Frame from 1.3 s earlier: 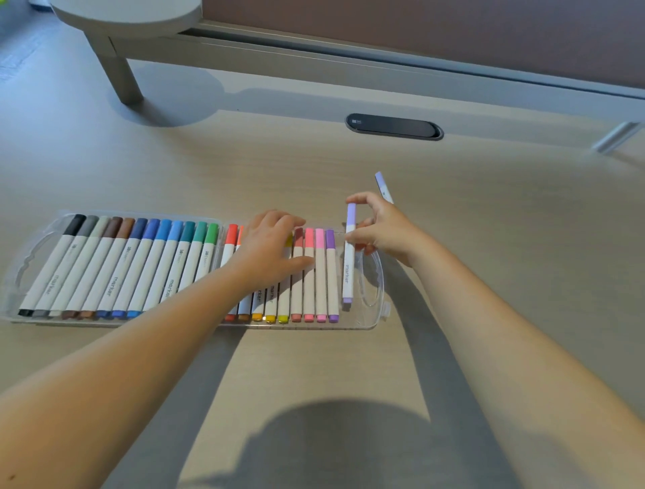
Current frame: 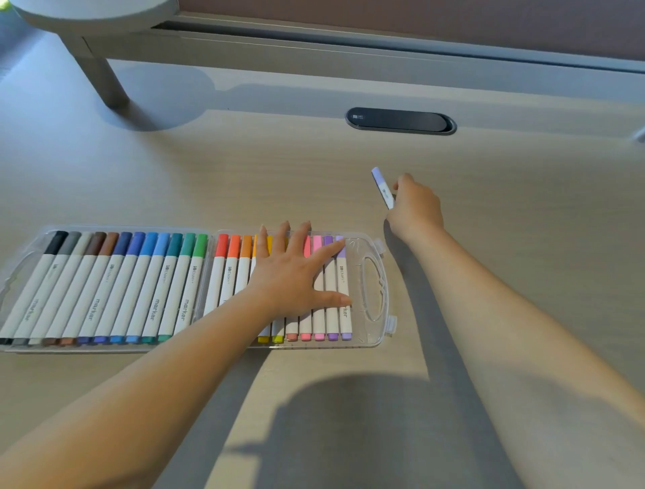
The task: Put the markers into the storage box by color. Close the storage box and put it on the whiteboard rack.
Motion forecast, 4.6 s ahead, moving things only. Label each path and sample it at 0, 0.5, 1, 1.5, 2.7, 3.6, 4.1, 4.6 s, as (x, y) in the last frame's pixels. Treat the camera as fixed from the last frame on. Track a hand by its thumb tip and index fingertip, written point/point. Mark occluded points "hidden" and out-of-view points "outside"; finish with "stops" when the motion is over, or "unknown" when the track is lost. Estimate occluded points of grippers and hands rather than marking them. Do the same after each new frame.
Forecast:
white marker with pale lavender cap: (389, 200) (396, 214) (390, 215) (361, 272) (357, 282) hidden hidden hidden
clear plastic marker storage box: (192, 289) (192, 289) (192, 289) (192, 289) (192, 289) (146, 235) (105, 239) (139, 265)
left hand: (349, 292)/(342, 230) (331, 271)/(319, 218) (309, 276)/(301, 231) (313, 277)/(306, 231) (353, 281)/(343, 223) (142, 292)/(139, 277) outside (22, 260)/(25, 257)
right hand: (399, 209)/(399, 190) (396, 228)/(410, 145) (381, 232)/(386, 188) (355, 252)/(355, 216) (378, 248)/(380, 253) (217, 141)/(214, 149) (67, 187)/(86, 202) (84, 215)/(126, 207)

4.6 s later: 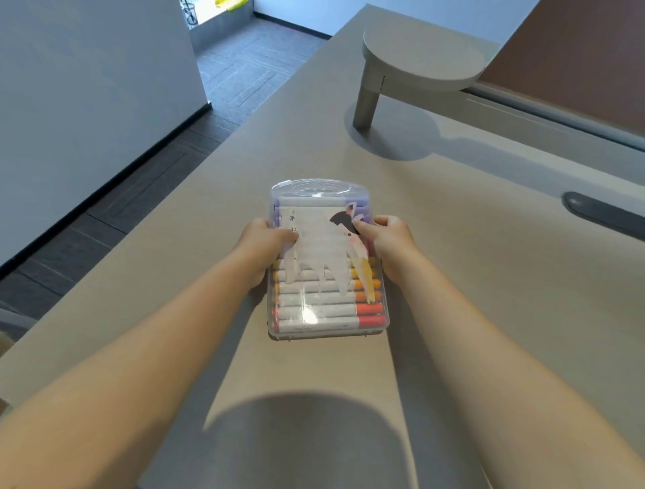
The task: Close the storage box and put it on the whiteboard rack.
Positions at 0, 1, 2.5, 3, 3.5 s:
clear plastic marker storage box: (326, 260) (320, 212) (31, 207) outside outside
left hand: (296, 237)/(294, 234) (286, 150)/(261, 98) outside unknown
right hand: (351, 219)/(365, 219) (360, 155)/(372, 105) outside unknown

